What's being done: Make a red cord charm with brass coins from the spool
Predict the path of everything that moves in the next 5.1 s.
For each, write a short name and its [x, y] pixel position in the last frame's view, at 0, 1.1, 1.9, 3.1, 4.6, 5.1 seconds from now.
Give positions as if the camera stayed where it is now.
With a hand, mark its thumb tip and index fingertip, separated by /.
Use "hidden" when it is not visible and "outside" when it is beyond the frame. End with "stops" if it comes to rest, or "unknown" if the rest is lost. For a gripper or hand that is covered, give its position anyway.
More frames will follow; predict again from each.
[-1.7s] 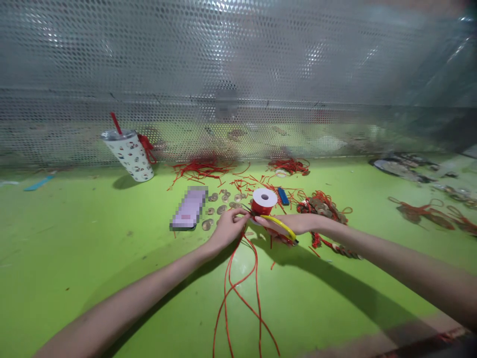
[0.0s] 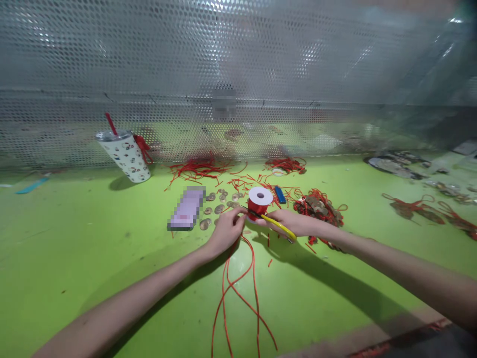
yellow-handled pliers: [272, 222] [271, 222] [322, 248] stops
spool of red cord: [259, 204] [259, 204] [259, 204] [265, 176] stops
long red cord: [253, 275] [255, 279] [257, 274] [258, 275] [209, 294] [189, 263]
left hand: [246, 216]/[251, 217] [248, 216]/[251, 217] [235, 229]/[234, 234] [237, 232]/[237, 240] [198, 308]/[192, 350] [169, 227]/[167, 221]
right hand: [256, 226]/[271, 232] [253, 224]/[266, 231] [328, 246]/[331, 245] [257, 179]/[271, 163] [265, 189]/[269, 196] [237, 226]/[242, 230]

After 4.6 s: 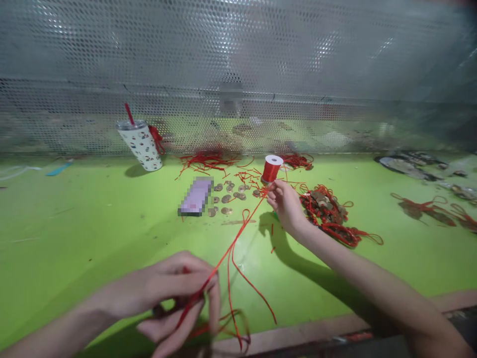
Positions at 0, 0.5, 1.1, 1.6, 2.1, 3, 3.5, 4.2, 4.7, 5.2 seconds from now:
green lighter: [285, 220] [285, 220] [285, 220] [285, 220] [285, 220] [285, 220] [285, 220] [287, 207] [290, 210] [290, 210]
folded red cord: [232, 255] [232, 255] [232, 255] [247, 246] [250, 252] [253, 259] [249, 257] stops
long red cord: [216, 268] [197, 243] [159, 239] [146, 241] [151, 241] [159, 240] [175, 238] [177, 239] stops
left hand: [207, 277]/[201, 311] [180, 210]/[178, 206] [232, 219]/[230, 232] [223, 240]/[214, 246] [233, 246]/[226, 252] [249, 247]/[249, 238] [250, 250]/[244, 247] [245, 240]/[245, 237] [244, 240]/[250, 228] [250, 226]/[255, 218]
right hand: [271, 180]/[274, 188] [243, 213]/[247, 218] [246, 221]/[245, 225] [241, 257]/[247, 256] [253, 255]/[253, 250] [257, 249]/[259, 253] [268, 239]/[269, 243] [285, 212]/[287, 209] [264, 228]/[263, 229] [260, 242]/[262, 243]

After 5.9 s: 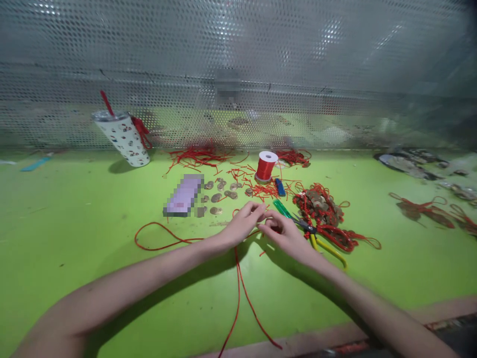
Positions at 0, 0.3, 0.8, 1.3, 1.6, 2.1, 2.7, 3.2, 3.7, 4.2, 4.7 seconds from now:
folded red cord: [238, 263] [238, 263] [238, 263] [238, 263] [238, 263] [238, 263] [238, 263] [238, 263] [240, 270] stops
long red cord: [182, 241] [183, 242] [184, 241] [184, 241] [187, 241] [229, 241] [217, 240] [227, 240] [257, 237] [258, 236] [226, 236]
left hand: [266, 205]/[266, 215] [274, 212]/[272, 221] [268, 209]/[268, 220] [258, 206]/[260, 216] [258, 207]/[259, 217] [236, 227]/[234, 224] [190, 240]/[191, 240] [208, 260]/[217, 248] [251, 261]/[257, 244] [251, 265]/[257, 249] [239, 277]/[246, 270]
right hand: [259, 227]/[257, 226] [262, 230]/[255, 225] [261, 228]/[258, 229] [253, 233]/[250, 231] [254, 237]/[252, 238] [267, 228]/[267, 231] [278, 226]/[278, 229] [288, 233]/[287, 238] [302, 240]/[296, 235] [314, 255]/[288, 223] [254, 210]/[258, 219]

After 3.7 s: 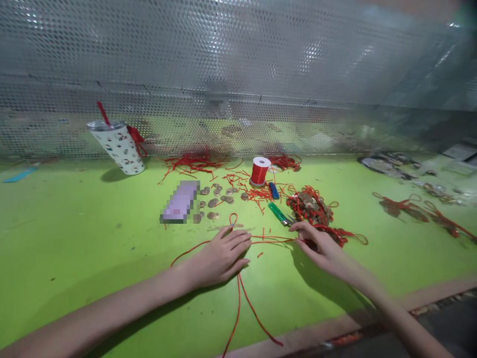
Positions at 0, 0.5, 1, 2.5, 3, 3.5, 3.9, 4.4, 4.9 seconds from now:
long red cord: [254, 240] [255, 238] [224, 239] [242, 241] [240, 242] [238, 245] [233, 247] stops
left hand: [249, 263]/[254, 246] [249, 267]/[255, 251] [239, 279]/[245, 272] unknown
right hand: [297, 239]/[291, 235] [308, 251]/[283, 223] [251, 213]/[255, 222] [250, 230]/[248, 235] [240, 240]/[238, 243] [246, 232]/[243, 235] [263, 247]/[265, 242] [285, 240]/[283, 243] [248, 235]/[245, 234]

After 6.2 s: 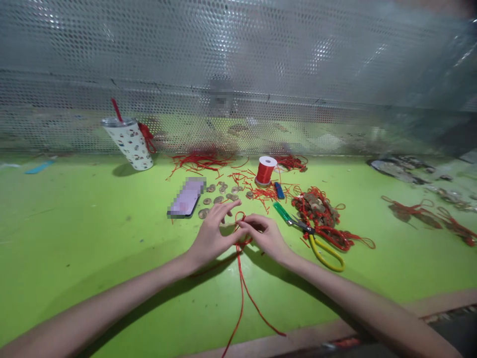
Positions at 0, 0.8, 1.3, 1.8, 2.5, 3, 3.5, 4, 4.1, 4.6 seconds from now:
long red cord: [243, 244] [251, 230] [256, 246] [252, 227] [249, 229] [247, 232] [248, 222] [249, 238] [249, 234] [251, 240]
left hand: [246, 230]/[242, 204] [252, 272]/[249, 219] [251, 274]/[247, 217] [251, 274]/[248, 218] [250, 274]/[246, 216] [248, 273]/[247, 217] [249, 273]/[246, 215] [251, 273]/[251, 221] stops
right hand: [239, 224]/[237, 227] [268, 186]/[267, 197] [275, 257]/[282, 267] [264, 220]/[269, 213] [252, 223]/[265, 223] [248, 222]/[262, 238] [249, 204]/[263, 212] [241, 248]/[262, 244] [242, 235]/[260, 234] [240, 242]/[266, 248]

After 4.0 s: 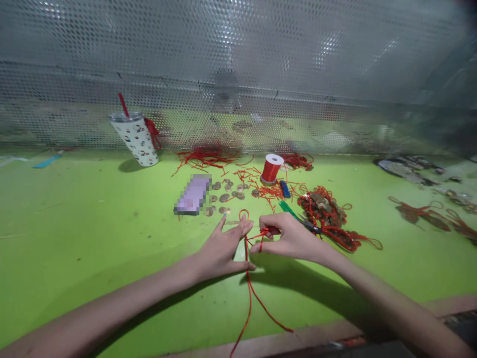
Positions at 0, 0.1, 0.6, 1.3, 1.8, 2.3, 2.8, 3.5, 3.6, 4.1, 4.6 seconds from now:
folded red cord: [247, 260] [246, 259] [246, 259] [246, 261] [246, 260] [246, 263] [245, 266] [245, 258] [245, 258] [242, 245] [244, 255]
long red cord: [256, 237] [255, 232] [258, 238] [250, 215] [251, 213] [253, 238] [247, 238] [246, 232] [246, 233] [248, 221] [248, 232]
left hand: [257, 271]/[257, 220] [257, 271]/[258, 222] [257, 270]/[258, 220] [256, 272]/[253, 215] [255, 273]/[251, 217] [242, 250]/[250, 244] [239, 244]/[235, 244] [241, 234]/[244, 231] [241, 234]/[247, 227] [243, 222]/[246, 222] [248, 232]/[254, 223]
right hand: [249, 246]/[269, 242] [250, 233]/[268, 232] [249, 240]/[275, 247] [244, 193]/[261, 201] [245, 192]/[258, 199] [276, 294]/[268, 263] [261, 241]/[261, 241] [253, 231]/[254, 235] [253, 231]/[255, 235] [255, 229]/[256, 231] [247, 236]/[248, 237]

